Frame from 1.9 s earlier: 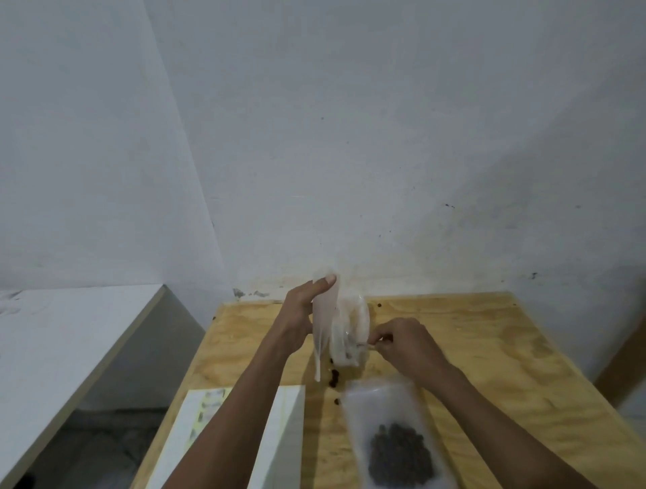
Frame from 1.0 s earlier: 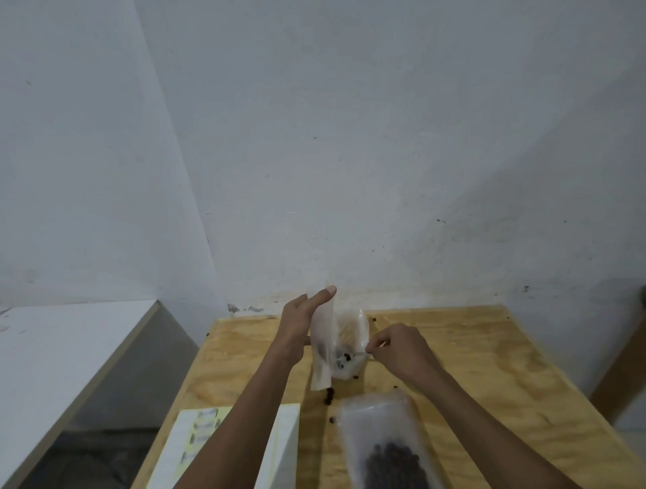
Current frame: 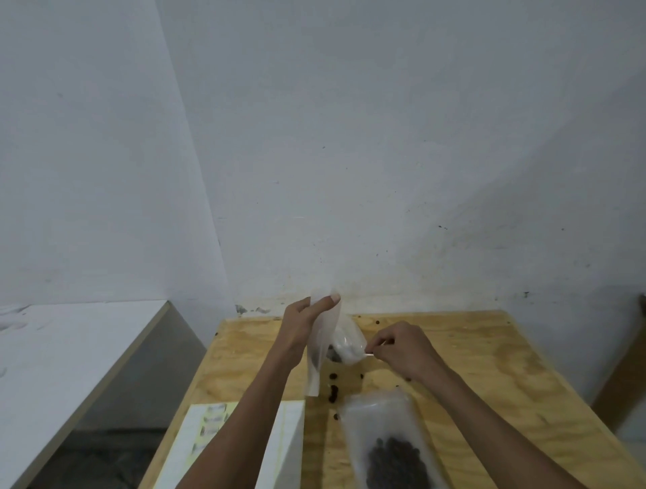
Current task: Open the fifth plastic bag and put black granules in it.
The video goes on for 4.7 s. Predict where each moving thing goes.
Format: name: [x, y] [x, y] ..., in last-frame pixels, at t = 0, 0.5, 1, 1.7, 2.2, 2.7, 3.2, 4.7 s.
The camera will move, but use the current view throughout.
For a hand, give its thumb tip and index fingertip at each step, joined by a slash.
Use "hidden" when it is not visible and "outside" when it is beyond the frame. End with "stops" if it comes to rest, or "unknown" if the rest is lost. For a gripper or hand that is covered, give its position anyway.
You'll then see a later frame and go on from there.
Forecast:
clear zip bag with a small portion of black granules: [320, 341] [309, 339] [295, 364] [302, 369] [310, 362] [309, 353] [301, 357] [287, 351]
metal spoon: [366, 354] [369, 352] [378, 343] [351, 310] [370, 349] [373, 357] [374, 347] [359, 355]
left hand: [341, 301]/[338, 314] [333, 308]/[336, 306] [336, 336]/[321, 301] [342, 339]/[309, 299] [330, 317]/[328, 317] [322, 303]/[320, 312] [322, 311]/[322, 312] [306, 308]/[307, 308]
right hand: [373, 345]/[366, 350] [372, 345]/[368, 350] [385, 337]/[378, 346] [365, 302]/[353, 303] [385, 349]/[370, 346] [382, 354]/[380, 362] [387, 347]/[385, 355] [368, 351]/[359, 355]

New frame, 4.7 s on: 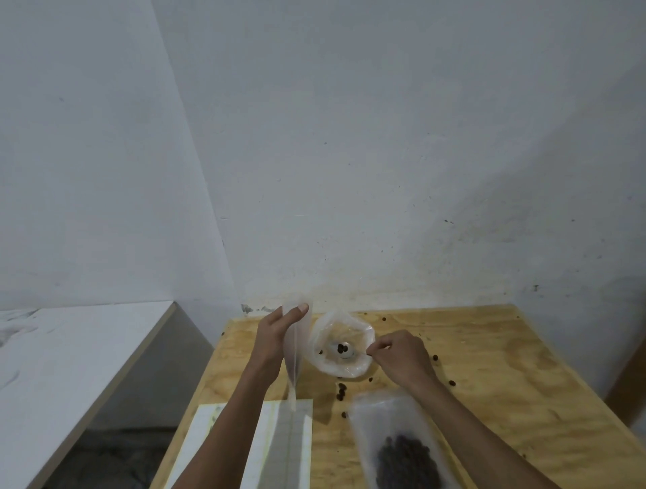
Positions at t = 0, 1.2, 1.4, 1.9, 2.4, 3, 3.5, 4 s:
clear zip bag with a small portion of black granules: [294, 350] [303, 374] [318, 363] [324, 328] [313, 338] [304, 351] [321, 341] [316, 348]
metal spoon: [366, 353] [346, 349] [355, 354] [363, 346] [364, 349] [376, 338] [376, 348] [379, 352]
translucent plastic granule container: [342, 345] [344, 341] [344, 341] [350, 336] [350, 340] [350, 335] [356, 335] [354, 338]
left hand: [311, 307]/[312, 306] [337, 342]/[312, 306] [348, 325]/[327, 297] [333, 284]/[335, 292] [325, 295]/[327, 301] [322, 308]/[326, 311] [328, 295]/[337, 299] [323, 303]/[335, 307]
right hand: [375, 349]/[366, 352] [359, 346]/[349, 342] [359, 355]/[347, 348] [368, 348]/[363, 352] [374, 349]/[364, 350] [392, 338]/[380, 340] [390, 346]/[383, 351] [390, 350]/[385, 358]

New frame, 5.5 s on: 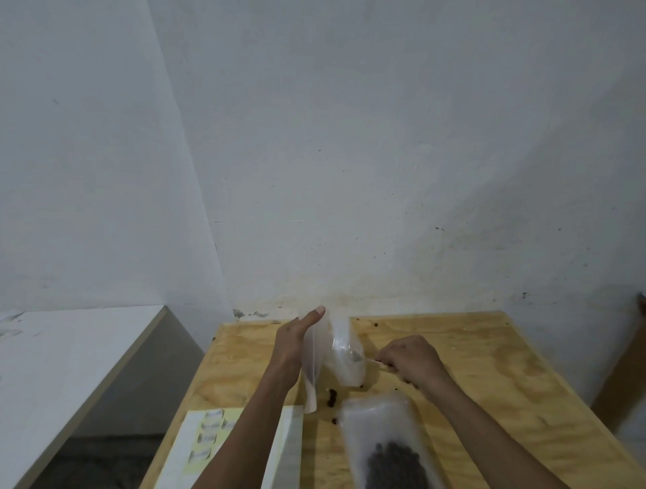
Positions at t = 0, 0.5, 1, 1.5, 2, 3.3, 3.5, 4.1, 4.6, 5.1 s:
clear zip bag with a small portion of black granules: [314, 358] [302, 353] [316, 367] [321, 339] [304, 339] [324, 319] [346, 338] [352, 345] [336, 356] [315, 350]
metal spoon: [376, 360] [379, 356] [393, 308] [361, 294] [387, 317] [404, 376] stops
translucent plastic granule container: [345, 352] [341, 353] [338, 364] stops
left hand: [325, 306]/[320, 321] [315, 303]/[313, 302] [360, 348]/[322, 292] [354, 325]/[299, 279] [332, 317]/[280, 281] [362, 301]/[303, 257] [354, 292]/[310, 245] [339, 283]/[343, 271] [306, 288]/[317, 266] [304, 291]/[308, 272]
right hand: [384, 358]/[381, 368] [385, 350]/[376, 358] [406, 300]/[397, 307] [375, 284]/[360, 283] [401, 317]/[389, 316] [340, 296]/[336, 283] [363, 273]/[361, 253] [361, 279]/[358, 268] [359, 287]/[351, 265] [326, 299]/[323, 284]

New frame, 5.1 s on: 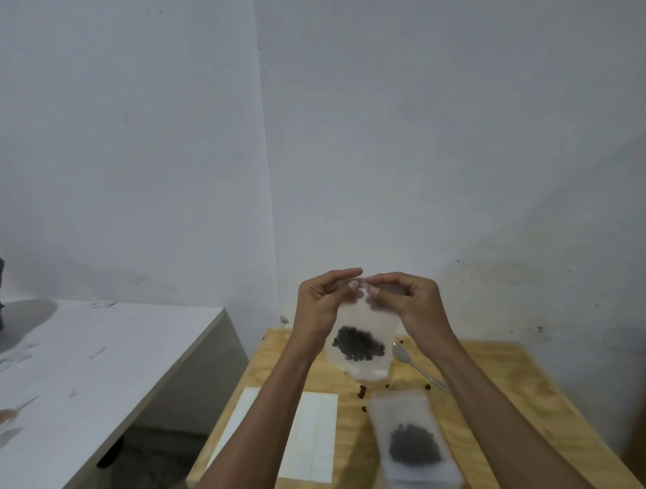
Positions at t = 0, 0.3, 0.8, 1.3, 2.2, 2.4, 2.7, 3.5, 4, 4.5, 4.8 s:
clear zip bag with a small portion of black granules: [360, 327] [354, 339] [324, 361] [325, 364] [343, 351] [350, 350] [351, 349] [359, 353] [333, 347] [296, 347] [289, 357]
small white label: hidden hidden hidden hidden [327, 332] [335, 333] [339, 329] [348, 321] [325, 320] [293, 327] [288, 341]
left hand: [355, 286]/[359, 273] [297, 301]/[303, 299] [258, 391]/[251, 396] [257, 390]/[254, 391] [327, 331]/[331, 338] [333, 331]/[337, 339] [341, 327]/[337, 329] [344, 323]/[346, 312] [319, 329]/[317, 307] [285, 338]/[283, 326] [276, 347]/[278, 343]
right hand: [371, 291]/[369, 281] [363, 296]/[359, 289] [335, 322]/[331, 316] [335, 328]/[330, 322] [345, 319]/[345, 306] [344, 328]/[347, 305] [348, 326]/[348, 302] [352, 325]/[351, 314] [344, 333]/[341, 313] [308, 350]/[310, 324] [300, 359]/[305, 349]

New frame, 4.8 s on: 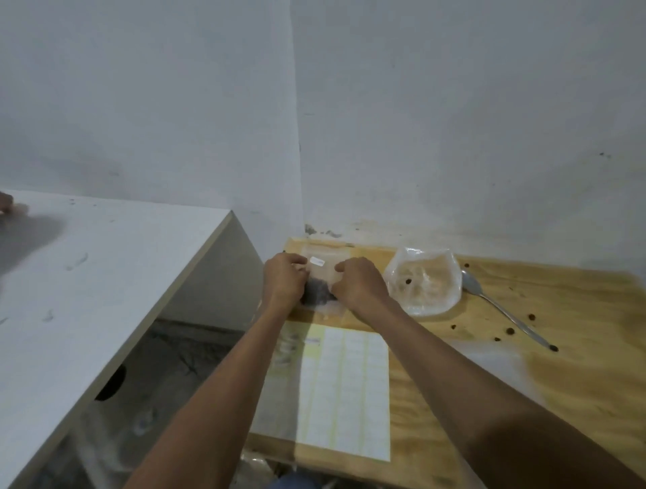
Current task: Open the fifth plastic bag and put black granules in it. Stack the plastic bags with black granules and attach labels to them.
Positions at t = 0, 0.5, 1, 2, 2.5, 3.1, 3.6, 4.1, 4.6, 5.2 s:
clear zip bag with a small portion of black granules: [319, 281] [327, 309] [327, 309] [327, 309] [327, 309] [327, 309] [327, 309] [327, 309] [327, 309] hidden
clear zip bag of black granules: [502, 378] [502, 378] [490, 388] [423, 290] [379, 300] [387, 304] [408, 306] [418, 312] [390, 311] [321, 273]
small white label: [291, 344] [291, 344] [291, 344] hidden hidden [334, 295] [404, 298] [426, 299] [390, 293] [322, 259]
left hand: [302, 267]/[303, 261] [352, 261]/[351, 266] [496, 394]/[470, 389] [328, 292]/[320, 281] [294, 332]/[277, 322] [331, 292]/[306, 279] [400, 292]/[378, 280] [413, 296]/[420, 288] [380, 291]/[376, 275] [307, 267]/[303, 260]
right hand: [334, 284]/[338, 270] [383, 244]/[377, 233] [527, 408]/[545, 406] [456, 297]/[457, 266] [397, 301]/[396, 278] [408, 302]/[408, 277] [417, 290]/[425, 278] [431, 293]/[433, 286] [401, 297]/[401, 271] [326, 276]/[336, 257]

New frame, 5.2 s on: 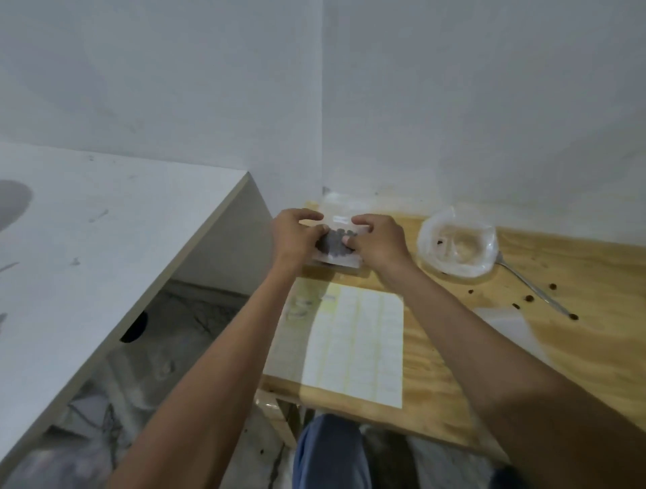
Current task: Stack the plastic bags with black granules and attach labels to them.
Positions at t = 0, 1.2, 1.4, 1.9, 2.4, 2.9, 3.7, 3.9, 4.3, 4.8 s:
clear zip bag of black granules: [508, 343] [508, 365] [507, 355] [447, 266] [393, 253] [404, 258] [431, 262] [435, 260] [424, 265] [347, 226]
small white label: [331, 302] [331, 302] [331, 302] [325, 289] [319, 275] [312, 262] [436, 250] [445, 246] [427, 241] [345, 211]
left hand: [325, 227]/[321, 220] [490, 360]/[479, 349] [492, 356]/[489, 343] [402, 257]/[389, 240] [326, 295]/[314, 272] [325, 274]/[319, 256] [433, 242]/[409, 216] [432, 243]/[443, 231] [415, 251]/[417, 230] [318, 222]/[322, 207]
right hand: [344, 236]/[355, 218] [523, 358]/[530, 358] [538, 352]/[539, 345] [481, 255]/[479, 236] [413, 241]/[411, 224] [422, 248]/[418, 230] [443, 240]/[449, 227] [448, 240]/[451, 227] [432, 248]/[435, 228] [348, 228]/[356, 209]

